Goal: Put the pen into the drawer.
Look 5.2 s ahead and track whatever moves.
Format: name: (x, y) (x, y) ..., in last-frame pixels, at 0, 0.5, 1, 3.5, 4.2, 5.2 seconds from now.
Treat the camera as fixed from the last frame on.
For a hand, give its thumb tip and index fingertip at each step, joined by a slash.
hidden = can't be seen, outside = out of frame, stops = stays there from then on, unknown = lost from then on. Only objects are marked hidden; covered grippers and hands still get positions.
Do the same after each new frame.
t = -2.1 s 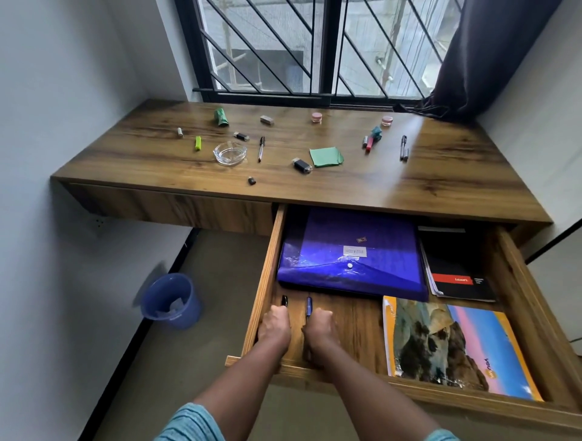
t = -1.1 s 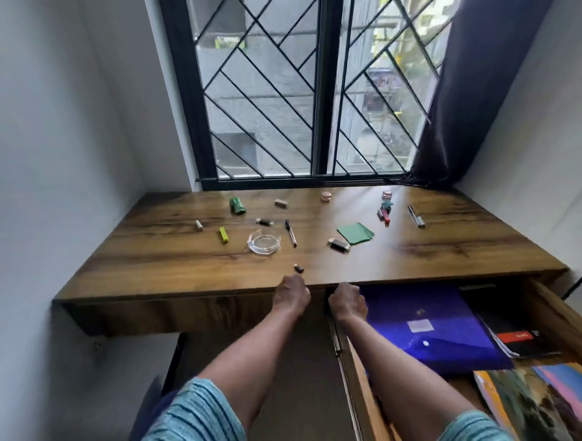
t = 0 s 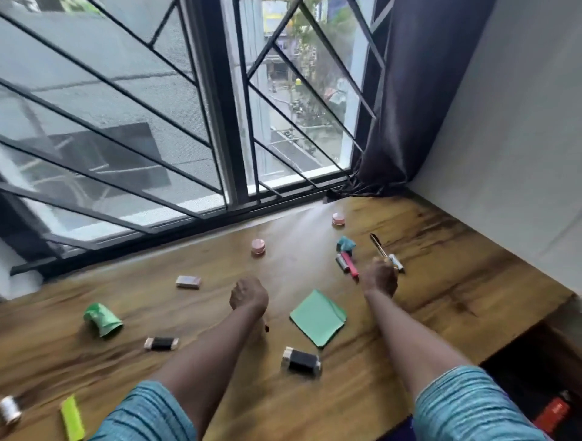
black capped pen: (264, 321) (290, 288) (289, 318) outside stops
black capped pen: (380, 248) (373, 245) (373, 279) outside stops
wooden drawer with folder and books: (537, 391) (537, 391) (537, 391) (537, 391) outside outside
left hand: (251, 289)/(252, 292) (288, 275)/(284, 280) (285, 311)/(287, 312) outside outside outside
right hand: (378, 264)/(374, 269) (382, 240)/(389, 234) (394, 276)/(398, 275) outside outside outside

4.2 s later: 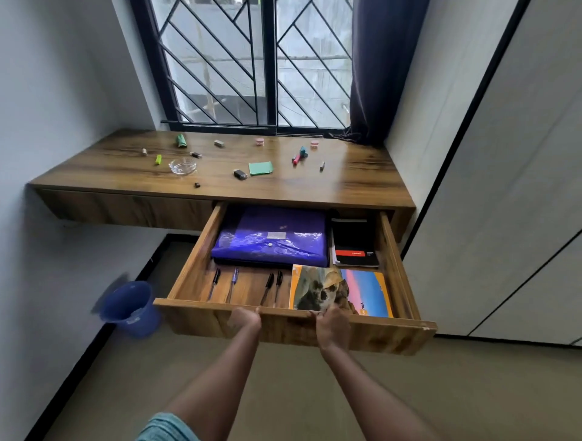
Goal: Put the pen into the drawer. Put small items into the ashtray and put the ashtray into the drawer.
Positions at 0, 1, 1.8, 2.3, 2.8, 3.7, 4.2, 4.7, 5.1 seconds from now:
wooden drawer with folder and books: (296, 277) (299, 244) (315, 225) (320, 221) (320, 221) hidden hidden hidden hidden
white battery: (293, 160) (293, 160) (293, 160) (293, 160) (293, 160) (284, 158) (278, 157) (215, 156) (175, 157)
white battery: (322, 166) (322, 166) (322, 166) (322, 166) (322, 166) (322, 168) (305, 160) (243, 156) (198, 150)
left hand: (258, 308)/(247, 317) (274, 239)/(269, 243) (286, 216)/(278, 218) (286, 206)/(283, 213) (284, 165)/(285, 167) (293, 153)/(289, 153) (278, 151)/(276, 153) (214, 148)/(212, 151) (171, 150)/(169, 152)
right hand: (318, 309)/(323, 307) (328, 249)/(335, 250) (331, 215)/(338, 217) (299, 206)/(308, 213) (313, 157)/(321, 154) (327, 158)/(326, 160) (307, 152)/(308, 154) (243, 150)/(242, 151) (198, 147)/(199, 147)

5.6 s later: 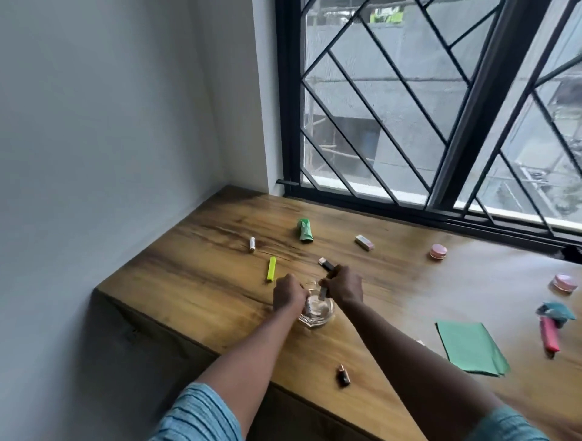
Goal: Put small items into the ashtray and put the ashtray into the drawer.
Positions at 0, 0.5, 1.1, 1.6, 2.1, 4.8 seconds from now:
plain wooden drawer: (214, 368) hidden hidden hidden hidden (263, 383)
white battery: (323, 292) (319, 298) (315, 304) stops
white battery: (252, 244) (252, 244) (252, 244) (251, 241) (292, 249) (323, 302)
left hand: (311, 291)/(304, 290) (301, 275)/(302, 279) (261, 264)/(260, 263) (230, 239)/(235, 239) (268, 252)/(276, 248) (198, 359)/(214, 359)
right hand: (319, 283)/(324, 280) (320, 277)/(318, 281) (291, 262)/(291, 264) (248, 240)/(253, 242) (285, 251)/(294, 252) (275, 396)/(269, 378)

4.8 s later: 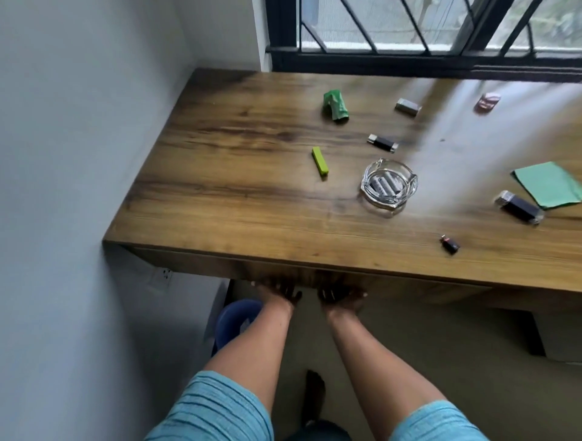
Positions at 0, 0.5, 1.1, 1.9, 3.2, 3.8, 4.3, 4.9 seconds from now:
plain wooden drawer: (305, 277) (313, 281) (308, 273) (304, 281) (274, 314) stops
glass ashtray: (388, 185) (388, 185) (388, 185) (388, 185) (388, 185) (386, 183) (399, 205) (420, 406)
left hand: (265, 275)/(276, 271) (243, 309)/(273, 303) (267, 375)/(238, 346) outside (339, 322)/(326, 321) (360, 165)/(351, 174) (377, 191)/(375, 199) (382, 387)/(401, 408)
right hand: (358, 282)/(343, 270) (366, 326)/(349, 310) (352, 424)/(405, 416) outside (382, 341)/(395, 336) (365, 202)/(409, 163) (377, 226)/(426, 180) outside/(446, 376)

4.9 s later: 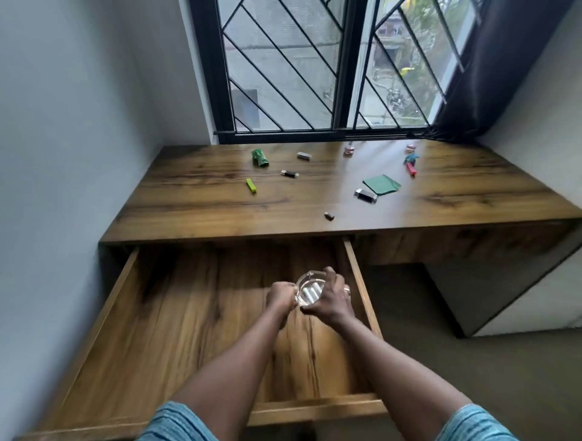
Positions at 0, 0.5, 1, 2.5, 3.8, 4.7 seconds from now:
glass ashtray: (314, 289) (321, 347) (318, 354) hidden (323, 358) (323, 358)
slim black USB stick: (289, 174) (289, 174) (289, 174) (297, 171) (282, 253) (256, 355)
wide black USB card reader: (366, 195) (366, 195) (366, 195) (362, 193) (317, 243) (276, 351)
left hand: (296, 293)/(304, 294) (298, 347)/(303, 353) (301, 346)/(303, 351) (301, 161)/(283, 167) (287, 252)/(279, 250) (253, 360)/(246, 356)
right hand: (297, 309)/(323, 268) (308, 368)/(333, 317) (309, 380)/(327, 323) (363, 199)/(365, 190) (322, 251)/(320, 238) (275, 354)/(282, 348)

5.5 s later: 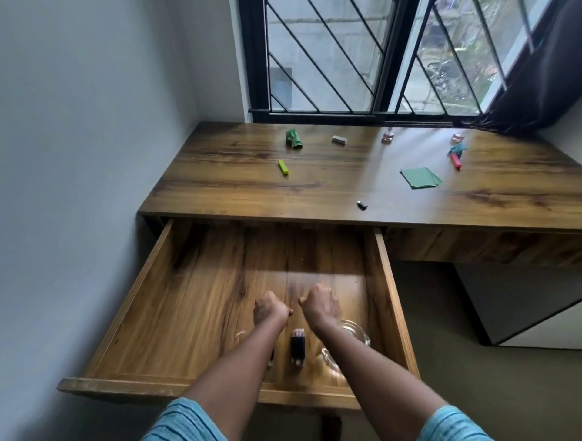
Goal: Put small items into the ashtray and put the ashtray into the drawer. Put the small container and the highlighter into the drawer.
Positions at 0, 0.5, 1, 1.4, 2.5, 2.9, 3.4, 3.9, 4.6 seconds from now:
left hand: (282, 308)/(275, 304) (330, 218)/(325, 217) (314, 212)/(314, 214) (257, 253)/(260, 254) (227, 305)/(228, 315) (315, 287)/(313, 293) (487, 312)/(473, 310) (504, 248)/(494, 250) (432, 148)/(424, 147)
right hand: (303, 295)/(307, 297) (368, 211)/(367, 205) (359, 204)/(354, 205) (300, 237)/(293, 238) (241, 327)/(244, 321) (335, 291)/(331, 297) (515, 306)/(514, 307) (549, 255)/(549, 253) (502, 146)/(503, 145)

